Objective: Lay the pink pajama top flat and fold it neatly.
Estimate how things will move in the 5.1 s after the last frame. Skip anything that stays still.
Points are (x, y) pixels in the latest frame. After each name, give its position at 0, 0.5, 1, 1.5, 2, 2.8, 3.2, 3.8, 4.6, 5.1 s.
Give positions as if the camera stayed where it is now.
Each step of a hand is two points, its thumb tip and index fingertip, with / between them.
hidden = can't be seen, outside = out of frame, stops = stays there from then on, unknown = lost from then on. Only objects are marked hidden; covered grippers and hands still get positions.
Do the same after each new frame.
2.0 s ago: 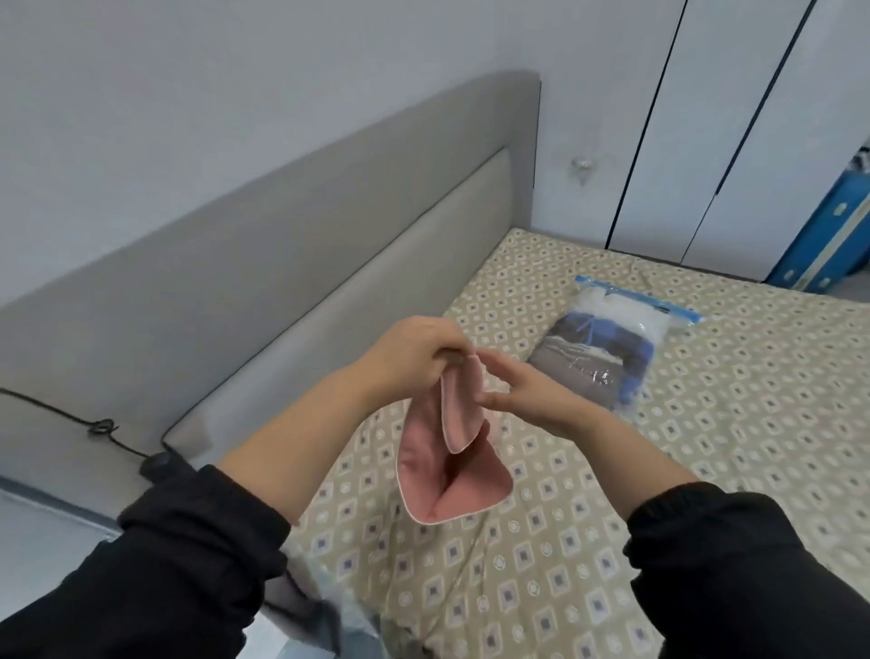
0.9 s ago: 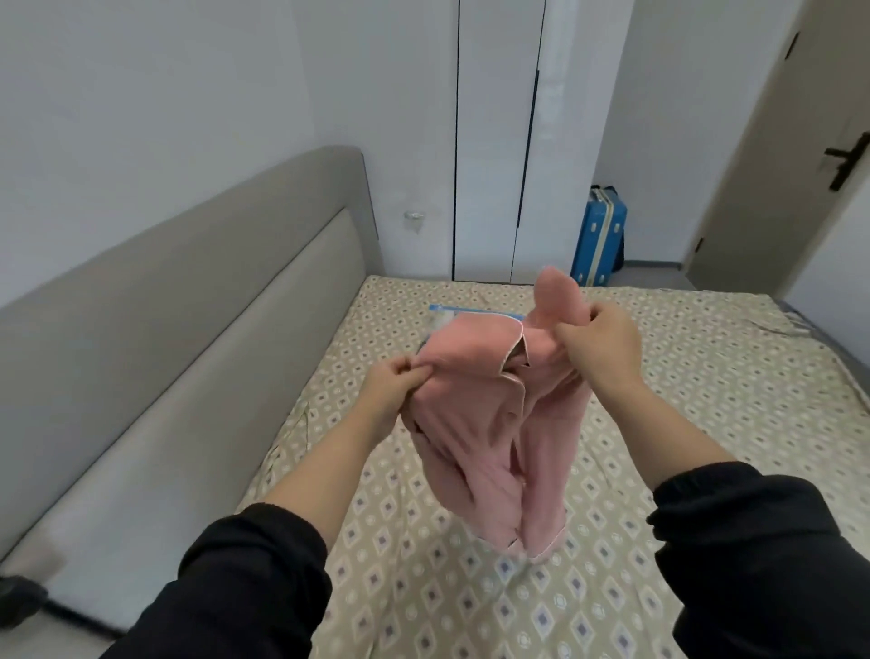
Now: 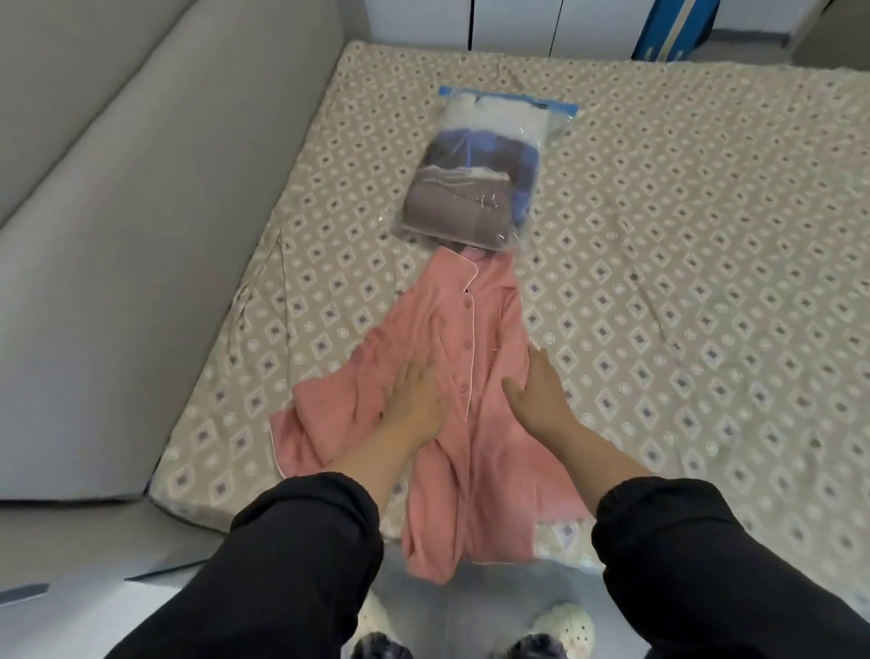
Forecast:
pink pajama top: (466, 408) (475, 401) (479, 410) (478, 438) (486, 458) (477, 423) (478, 420) (474, 413) (486, 406) (478, 399)
left hand: (433, 393)/(430, 364) (473, 420)/(476, 393) (473, 419)/(477, 397) (471, 478)/(465, 443) (458, 492)/(449, 460) (568, 477)/(559, 441) (568, 471)/(559, 432) (587, 460)/(589, 430) (614, 449)/(615, 408) (613, 447)/(613, 409)
right hand: (507, 379)/(528, 353) (489, 431)/(503, 402) (489, 434)/(498, 403) (503, 482)/(518, 452) (508, 534)/(511, 529) (622, 450)/(655, 428) (770, 442)/(802, 438) (695, 427)/(716, 407) (805, 400)/(810, 393) (800, 441)/(795, 423)

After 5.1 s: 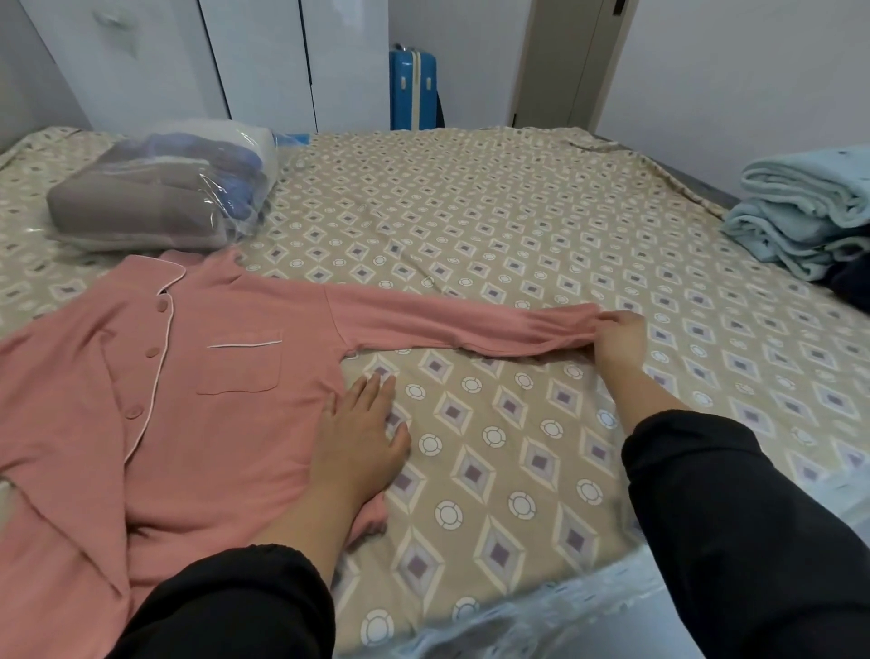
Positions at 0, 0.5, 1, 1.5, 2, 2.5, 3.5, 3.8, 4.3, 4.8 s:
pink pajama top: (160, 421) (159, 416) (159, 419) (161, 417) (152, 449) (99, 496) (96, 532) (68, 581) (106, 555) (92, 574)
left hand: (400, 422)/(388, 372) (399, 424)/(389, 376) (399, 422)/(387, 378) (394, 425)/(387, 381) (356, 503)/(347, 449) outside/(8, 636) outside outside outside outside
right hand: (605, 339)/(593, 326) (600, 329)/(608, 325) (452, 345)/(447, 323) (456, 356)/(464, 330) (428, 457)/(434, 429) (311, 551)/(334, 537) (361, 573)/(364, 551) (422, 501)/(431, 473) outside/(311, 601) (332, 655)/outside

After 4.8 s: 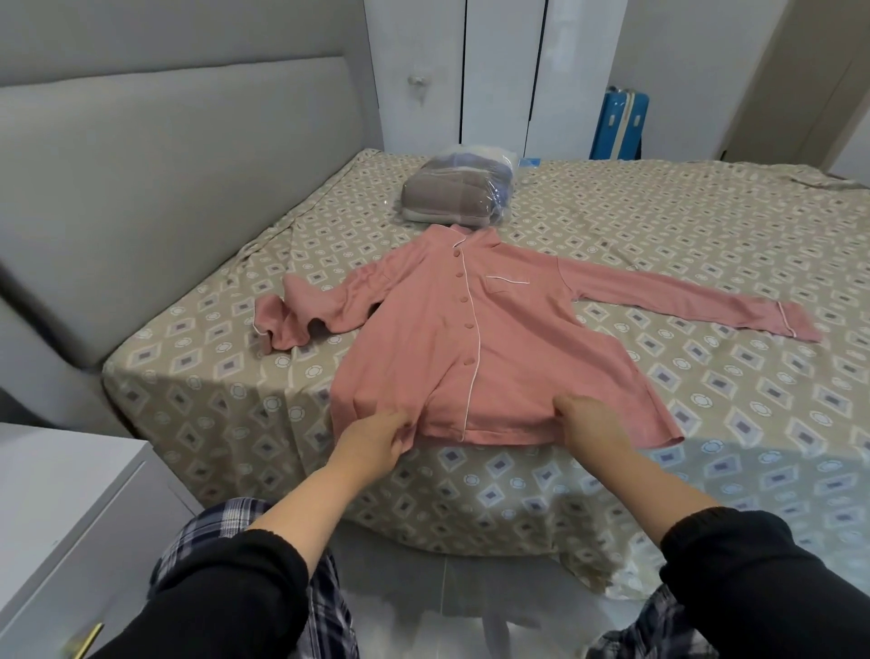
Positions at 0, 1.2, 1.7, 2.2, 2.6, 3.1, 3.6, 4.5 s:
left hand: (400, 430)/(408, 420) (339, 425)/(343, 432) (359, 414)/(342, 381) (312, 458)/(317, 429) (454, 463)/(453, 426) (493, 481)/(477, 436) (463, 388)/(445, 405) (521, 453)/(543, 413)
right hand: (570, 426)/(567, 421) (523, 450)/(507, 414) (487, 428)/(477, 421) (533, 444)/(518, 437) (540, 459)/(534, 438) (539, 444)/(539, 441) (507, 457)/(499, 445) (655, 399)/(650, 413)

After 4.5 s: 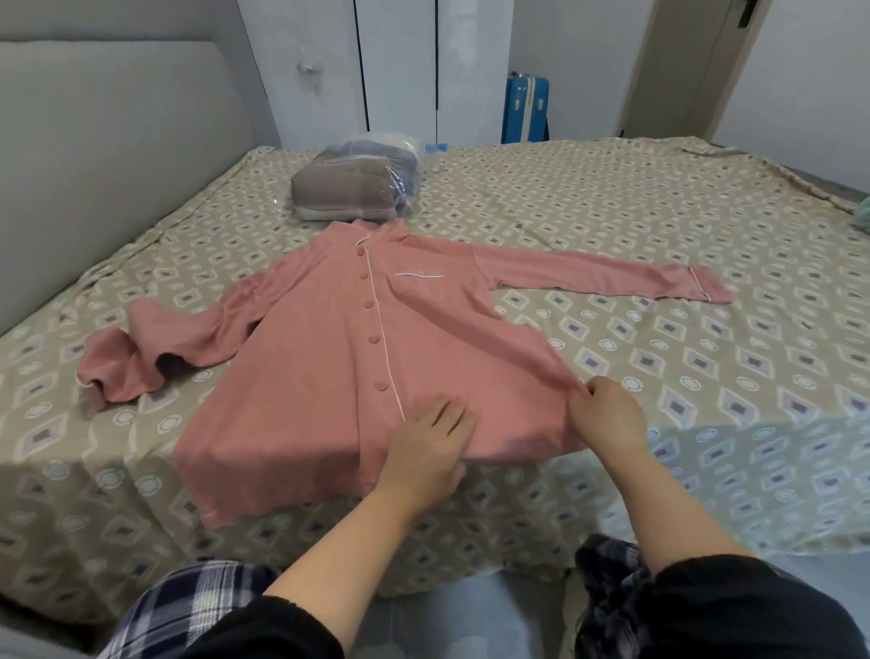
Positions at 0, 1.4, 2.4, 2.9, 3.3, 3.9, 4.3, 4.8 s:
pink pajama top: (383, 347) (377, 351) (369, 351) (372, 348) (371, 350) (357, 352) stops
left hand: (447, 479)/(466, 427) (239, 461)/(227, 476) (380, 436)/(369, 391) (402, 423)/(391, 384) (371, 426)/(368, 383) (179, 473)/(169, 419) (117, 380)/(127, 371) outside
right hand: (585, 390)/(582, 407) (371, 463)/(371, 409) (436, 420)/(439, 404) (528, 392)/(538, 352) (459, 393)/(478, 364) (245, 402)/(259, 364) (248, 397)/(262, 362) (254, 395)/(269, 359)

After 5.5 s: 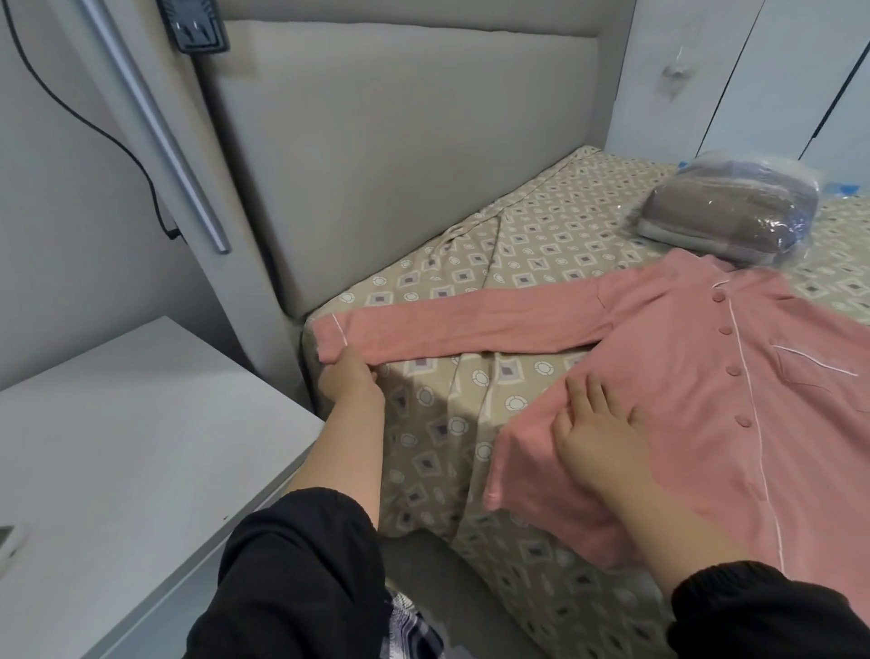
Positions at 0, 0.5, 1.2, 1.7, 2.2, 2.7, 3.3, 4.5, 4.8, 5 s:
pink pajama top: (739, 421) (752, 426) (759, 429) (762, 430) (759, 432) (755, 426) (682, 342) (733, 396) (742, 406) (738, 393)
left hand: (352, 350)/(354, 351) (552, 397)/(543, 411) (605, 418)/(589, 419) (552, 399)/(557, 408) (569, 384)/(577, 380) (517, 358)/(522, 345) (439, 305)/(438, 288) (356, 312)/(359, 307) (487, 358)/(492, 354) (501, 354)/(506, 358)
right hand: (568, 408)/(576, 372) (619, 421)/(622, 407) (652, 423)/(639, 406) (669, 428)/(662, 418) (667, 429)/(660, 420) (659, 410)/(659, 410) (576, 307)/(575, 306) (528, 350)/(529, 334) (605, 369)/(611, 355) (616, 348)/(618, 331)

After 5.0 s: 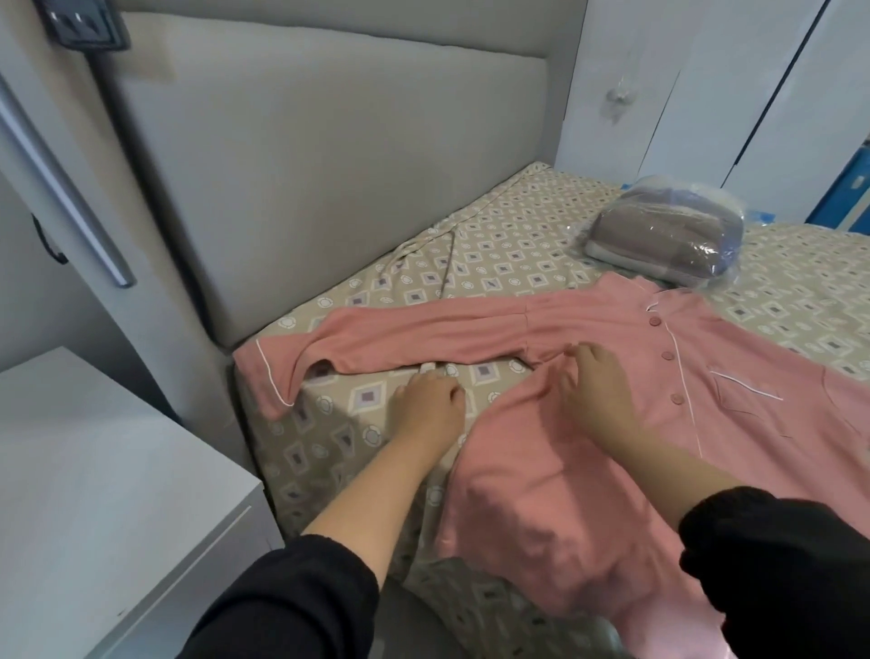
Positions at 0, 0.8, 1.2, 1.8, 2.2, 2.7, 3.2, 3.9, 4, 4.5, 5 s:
pink pajama top: (685, 428) (605, 384) (547, 390) (614, 361) (680, 437) (711, 480) (711, 481) (667, 443) (669, 443) (699, 474) (722, 486)
left hand: (454, 387)/(460, 390) (436, 359)/(424, 333) (425, 334)/(414, 322) (427, 344)/(413, 321) (453, 387)/(457, 376) (506, 485)/(472, 494) (426, 525)/(429, 537) (290, 391)/(304, 393) (287, 390)/(293, 390) (552, 462)/(566, 449) (529, 468)/(532, 420)
right hand: (569, 379)/(571, 360) (537, 303)/(522, 307) (505, 310)/(502, 306) (492, 300)/(502, 283) (505, 377)/(519, 352) (543, 464)/(548, 431) (562, 495)/(578, 448) (487, 431)/(504, 395) (487, 432)/(503, 395) (684, 406)/(665, 395) (610, 462)/(624, 474)

